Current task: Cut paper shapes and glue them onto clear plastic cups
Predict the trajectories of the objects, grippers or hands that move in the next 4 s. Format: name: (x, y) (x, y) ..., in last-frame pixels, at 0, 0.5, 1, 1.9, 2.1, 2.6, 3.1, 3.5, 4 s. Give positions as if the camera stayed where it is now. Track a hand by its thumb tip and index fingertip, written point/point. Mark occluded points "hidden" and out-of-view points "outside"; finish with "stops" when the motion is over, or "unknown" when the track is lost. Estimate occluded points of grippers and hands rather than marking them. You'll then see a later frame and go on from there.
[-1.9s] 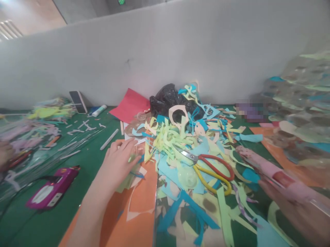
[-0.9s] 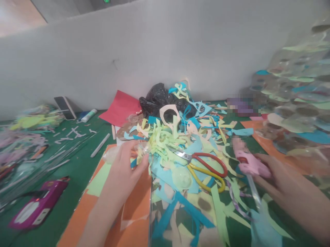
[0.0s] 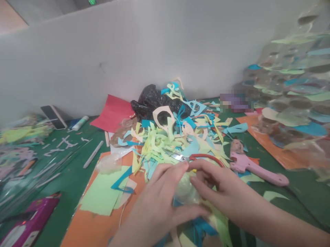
left hand: (208, 212)/(191, 166) (188, 200)/(186, 170) (187, 195)/(185, 168) (181, 194)/(180, 175) (180, 191)/(181, 177) (178, 194)/(180, 180) (178, 193)/(180, 180) (178, 194)/(180, 180) (178, 194)/(180, 178)
right hand: (190, 178)/(181, 174) (190, 173)/(181, 172) (189, 170)/(181, 169) (189, 173)/(179, 167) (186, 176)/(177, 168) (184, 197)/(175, 173) (181, 196)/(175, 175) (182, 196)/(177, 176) (181, 194)/(180, 174)

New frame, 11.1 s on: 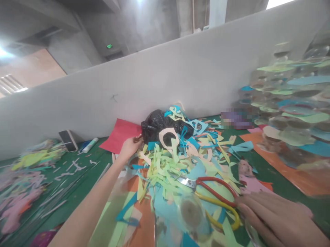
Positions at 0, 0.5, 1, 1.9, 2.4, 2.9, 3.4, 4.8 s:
small clear plastic cup: hidden hidden (129, 143) (172, 163) (186, 194) (184, 191) (184, 192) (194, 208)
left hand: (144, 140)/(141, 144) (145, 137)/(143, 142) (129, 139)/(130, 140) (163, 155)/(167, 156) (180, 193)/(180, 186) (179, 193)/(177, 183) (180, 197)/(178, 186) (187, 217)/(189, 199)

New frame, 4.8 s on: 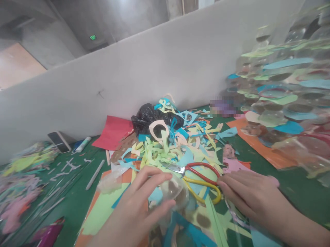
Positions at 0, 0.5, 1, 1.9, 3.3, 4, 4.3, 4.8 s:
small clear plastic cup: (172, 189) (132, 147) (123, 141) stops
left hand: (169, 198)/(172, 183) (135, 150)/(132, 144) (136, 149)/(139, 145) (174, 199)/(179, 191) (173, 199)/(172, 201) (171, 199)/(175, 199) (172, 200)/(176, 196) (171, 199)/(176, 193)

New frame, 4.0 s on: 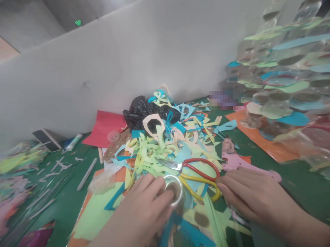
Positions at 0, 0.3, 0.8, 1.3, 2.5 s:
left hand: (167, 201)/(171, 200) (167, 201)/(172, 197) (167, 200)/(172, 194) (172, 206)/(172, 189) (87, 191)/(89, 184)
right hand: (221, 184)/(224, 193) (222, 184)/(224, 194) (222, 185)/(225, 194) (221, 187)/(222, 194) (225, 186)/(234, 197)

